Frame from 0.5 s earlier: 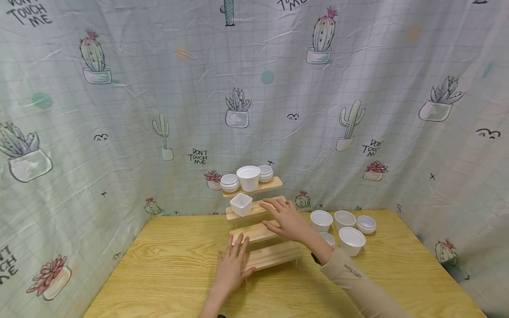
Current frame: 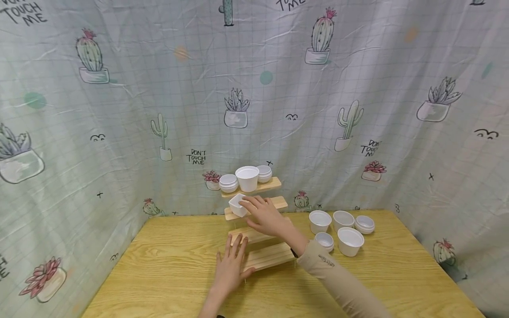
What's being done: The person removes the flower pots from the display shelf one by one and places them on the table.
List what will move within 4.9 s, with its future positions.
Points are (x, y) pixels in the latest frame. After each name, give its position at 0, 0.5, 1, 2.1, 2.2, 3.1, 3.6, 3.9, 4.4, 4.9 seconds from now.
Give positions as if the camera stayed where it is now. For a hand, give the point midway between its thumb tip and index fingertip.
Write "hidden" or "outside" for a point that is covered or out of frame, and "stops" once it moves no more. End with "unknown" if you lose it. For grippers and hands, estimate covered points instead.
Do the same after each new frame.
square white flower pot: (239, 206) (236, 209) (237, 209) (245, 211) (246, 211) (261, 218) (269, 223) (274, 228) (284, 237) (298, 246)
right hand: (240, 212) (227, 214) (226, 213) (235, 213) (236, 214) (251, 220) (258, 226) (263, 231) (272, 240) (286, 250)

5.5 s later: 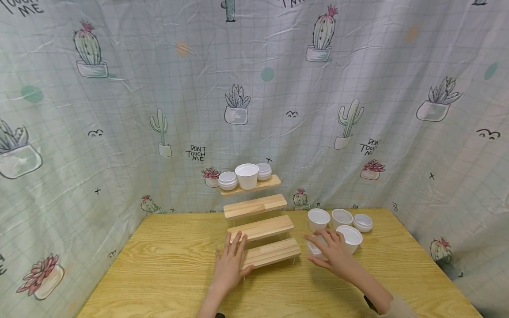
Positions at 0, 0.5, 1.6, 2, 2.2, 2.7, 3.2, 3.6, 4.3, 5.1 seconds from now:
square white flower pot: (317, 246) (333, 250) (368, 245) (374, 243) stops
right hand: (305, 249) (321, 251) (357, 243) (364, 241) (367, 242) (367, 241) (365, 240) stops

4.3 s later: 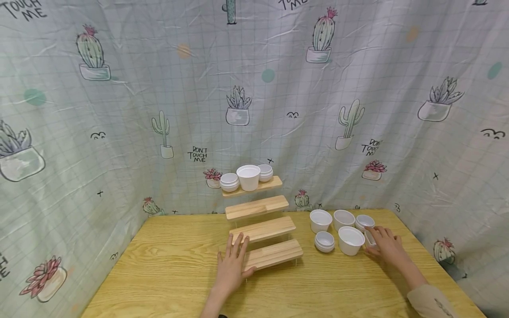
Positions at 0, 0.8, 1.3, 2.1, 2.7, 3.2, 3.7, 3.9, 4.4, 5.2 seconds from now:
right hand: (365, 239) (364, 240) (351, 232) (311, 216) (282, 203) (264, 190) (249, 177) (243, 173) (237, 171) (238, 173)

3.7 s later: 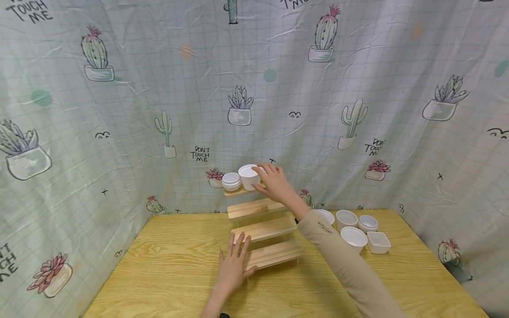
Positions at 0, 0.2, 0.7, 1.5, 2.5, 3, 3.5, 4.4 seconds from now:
large tapered white flower pot: (249, 177) (249, 177) (249, 178) (249, 178) (251, 181) (254, 188) (259, 196) (279, 225)
right hand: (250, 176) (244, 173) (239, 170) (240, 173) (242, 179) (245, 185) (249, 196) (269, 224)

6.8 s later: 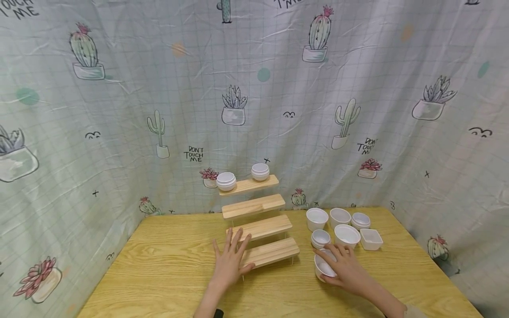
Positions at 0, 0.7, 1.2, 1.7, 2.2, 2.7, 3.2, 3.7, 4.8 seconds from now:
right hand: (316, 263) (317, 262) (317, 261) (317, 257) (312, 246) (301, 227) (283, 206) (268, 191) (252, 172)

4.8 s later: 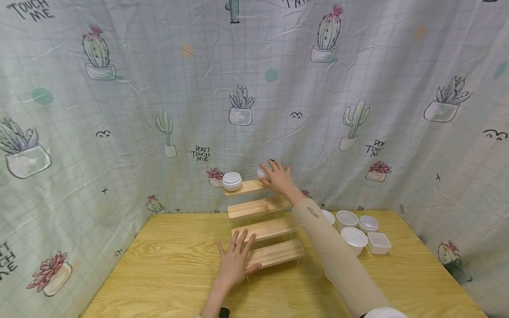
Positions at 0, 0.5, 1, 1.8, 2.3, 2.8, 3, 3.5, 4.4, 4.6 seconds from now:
small round white flower pot: (266, 172) (265, 173) (267, 175) (271, 178) (275, 181) (280, 186) (283, 189) (291, 200) (313, 226) (320, 233)
right hand: (259, 172) (258, 172) (258, 174) (262, 176) (266, 181) (271, 186) (275, 190) (282, 201) (302, 228) (308, 234)

